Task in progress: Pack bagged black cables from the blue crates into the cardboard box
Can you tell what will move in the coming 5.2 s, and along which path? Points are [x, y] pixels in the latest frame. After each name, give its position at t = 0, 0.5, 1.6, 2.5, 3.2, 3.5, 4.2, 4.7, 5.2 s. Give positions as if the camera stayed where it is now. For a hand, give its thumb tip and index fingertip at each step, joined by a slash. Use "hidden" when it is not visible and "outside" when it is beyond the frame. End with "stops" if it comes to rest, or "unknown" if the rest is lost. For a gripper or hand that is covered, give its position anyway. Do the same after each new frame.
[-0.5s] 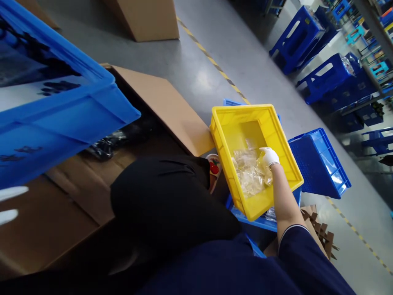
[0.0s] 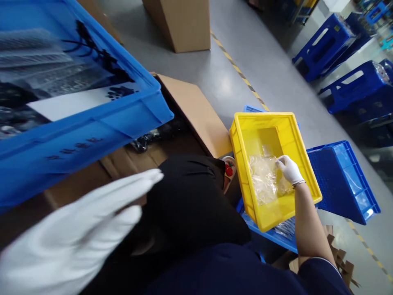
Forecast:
bunch of small clear plastic bags: [272, 164] [281, 159] [266, 158] [255, 148] [248, 147] [262, 158] [250, 146] [241, 137] [253, 148]
right hand: [277, 161]/[277, 162] [289, 154]/[290, 157] [339, 141]/[338, 142] [285, 163]/[286, 164] [287, 143]/[283, 141] [279, 140]/[279, 144] [263, 139]/[267, 137] [266, 149]/[271, 149] [259, 144]/[261, 144]

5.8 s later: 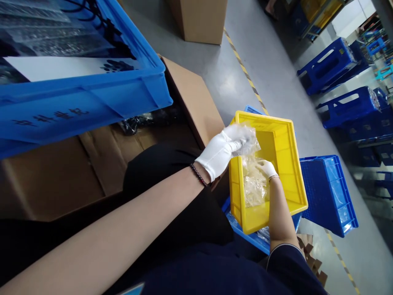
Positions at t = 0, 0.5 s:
bunch of small clear plastic bags: [245, 140] [254, 156]
right hand: [256, 167]/[257, 164] [270, 158]/[270, 159]

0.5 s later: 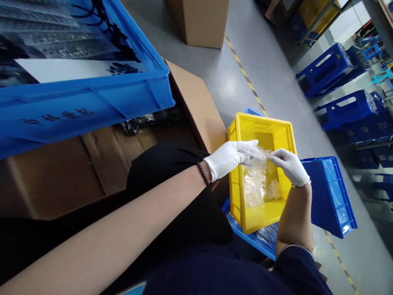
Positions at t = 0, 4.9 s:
bunch of small clear plastic bags: [254, 156] [249, 149]
right hand: [270, 157]/[270, 158] [262, 143]/[262, 142]

